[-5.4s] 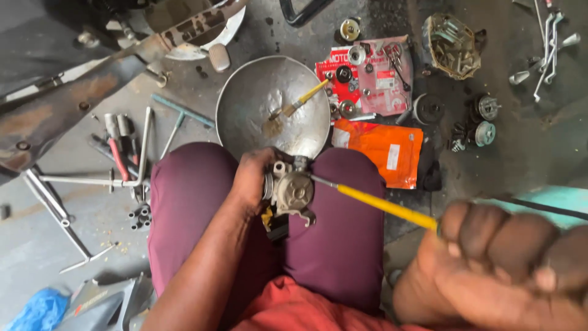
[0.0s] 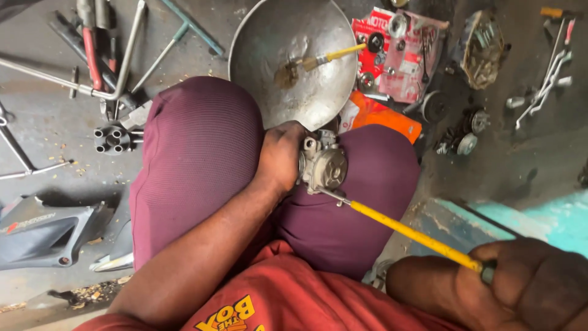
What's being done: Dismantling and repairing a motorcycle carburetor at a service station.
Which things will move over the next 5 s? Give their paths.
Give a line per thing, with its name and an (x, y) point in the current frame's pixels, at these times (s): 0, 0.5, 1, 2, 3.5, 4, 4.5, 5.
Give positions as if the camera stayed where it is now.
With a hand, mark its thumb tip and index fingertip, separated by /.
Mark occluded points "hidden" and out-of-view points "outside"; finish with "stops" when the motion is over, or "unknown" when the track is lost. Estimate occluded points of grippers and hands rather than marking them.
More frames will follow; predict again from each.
metal carburetor: (322, 164) (340, 155) (300, 144) outside (3, 143) outside outside outside
yellow screwdriver with green handle: (430, 243) (443, 222) (448, 156) (264, 120) stops
T-wrench with teal handle: (175, 40) (175, 40) (175, 40) (175, 40) (175, 40) (175, 40) (175, 40) (168, 24)
T-wrench with black handle: hidden hidden hidden (218, 104) (224, 120) (227, 117) (225, 112) (221, 119)
left hand: (300, 130)/(308, 141) (314, 133)/(317, 130) (271, 116)/(285, 111) outside outside outside outside outside
right hand: (566, 277)/(568, 283) (529, 230)/(534, 233) (427, 132)/(440, 125) (254, 122)/(254, 115) (252, 150)/(251, 133) (251, 147)/(254, 136) (241, 131)/(245, 129) (183, 35)/(179, 31)

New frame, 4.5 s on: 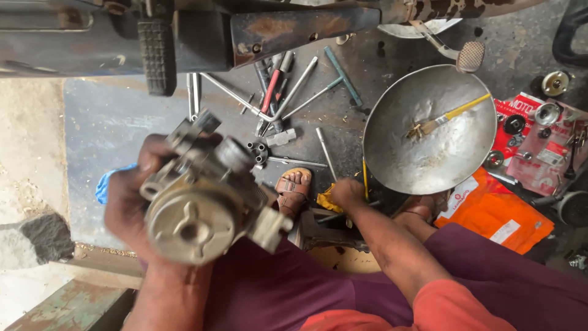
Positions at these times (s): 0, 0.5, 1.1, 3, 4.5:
metal carburetor: (207, 198) (202, 202) (212, 234) (297, 223) outside
T-wrench with teal handle: (328, 87) (311, 98) (338, 127) hidden hidden
left hand: (136, 168)/(181, 164) (153, 186)/(153, 183) (144, 206)/(187, 169) (281, 245)/(281, 224) outside/(549, 317)
right hand: (336, 186)/(339, 185) (310, 101)/(307, 98) (348, 134)/(351, 133) (310, 182)/(306, 178) outside

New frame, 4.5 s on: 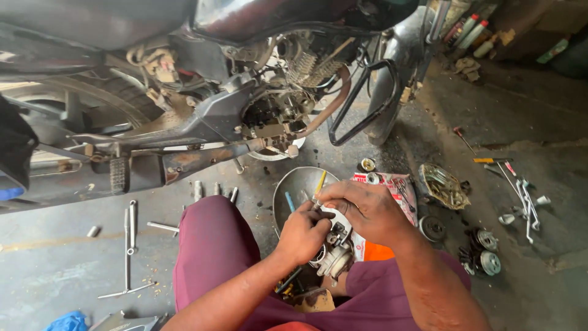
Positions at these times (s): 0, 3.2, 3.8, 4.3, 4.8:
metal carburetor: (334, 246) hidden hidden (334, 250) (304, 208)
T-wrench with teal handle: (296, 202) hidden hidden hidden (417, 281)

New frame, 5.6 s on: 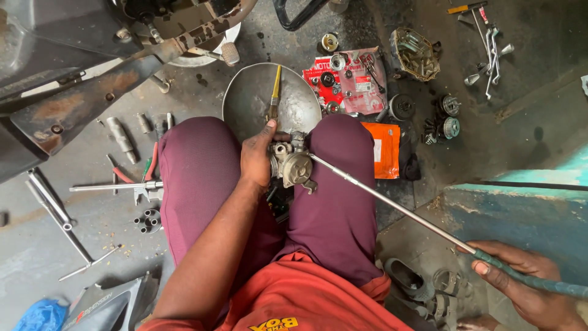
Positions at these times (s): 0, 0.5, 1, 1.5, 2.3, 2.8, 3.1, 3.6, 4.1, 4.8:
metal carburetor: (293, 164) (298, 166) (297, 168) (293, 169) (298, 161) (298, 161) (299, 161) (296, 158) (242, 168) (252, 161)
T-wrench with teal handle: (427, 223) (441, 220) (427, 231) (412, 238) (424, 245) (435, 243) (438, 239) (424, 217) (430, 161) hidden
left hand: (270, 122)/(288, 138) (285, 137)/(292, 138) (282, 140)/(289, 145) (280, 138)/(288, 145) (282, 130)/(288, 140) (281, 127)/(287, 140) (278, 126)/(285, 139) (278, 124)/(280, 138) (226, 138)/(242, 140) (219, 129)/(233, 132)
right hand: (475, 265)/(470, 248) (498, 270)/(489, 251) (484, 270)/(481, 260) (481, 304)/(472, 267) (489, 299)/(485, 267) (508, 293)/(501, 269) (505, 289)/(500, 268) (521, 272)/(497, 247) (460, 220)/(449, 220) (396, 187)/(399, 182)

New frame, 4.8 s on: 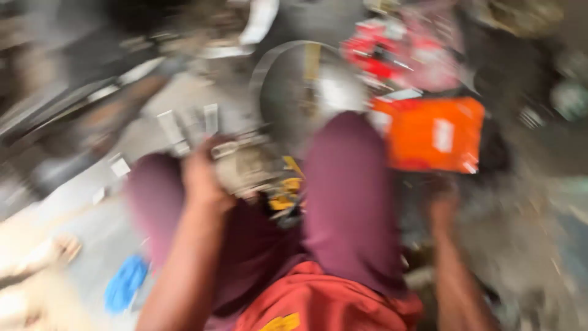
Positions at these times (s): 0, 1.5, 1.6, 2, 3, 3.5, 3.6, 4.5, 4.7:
metal carburetor: (246, 165) (203, 158) (192, 160) (209, 154) (303, 145) (305, 148) stops
yellow screwdriver with green handle: (293, 166) (293, 166) (248, 141) (177, 124) (481, 140) (479, 139) (481, 140) (464, 75) (464, 57)
left hand: (209, 137)/(226, 138) (156, 152)/(173, 146) (141, 156)/(153, 149) (166, 148)/(174, 138) (266, 129)/(281, 122) (268, 131)/(284, 124) (269, 132)/(285, 125) (272, 131)/(289, 127) (272, 133)/(289, 128)
right hand: (430, 185)/(434, 178) (280, 174)/(280, 159) (279, 168)/(283, 154) (271, 143)/(266, 131) (404, 141)/(446, 135) (392, 142)/(435, 133) (390, 144)/(433, 132) (391, 106)/(412, 71) (395, 100)/(415, 51)

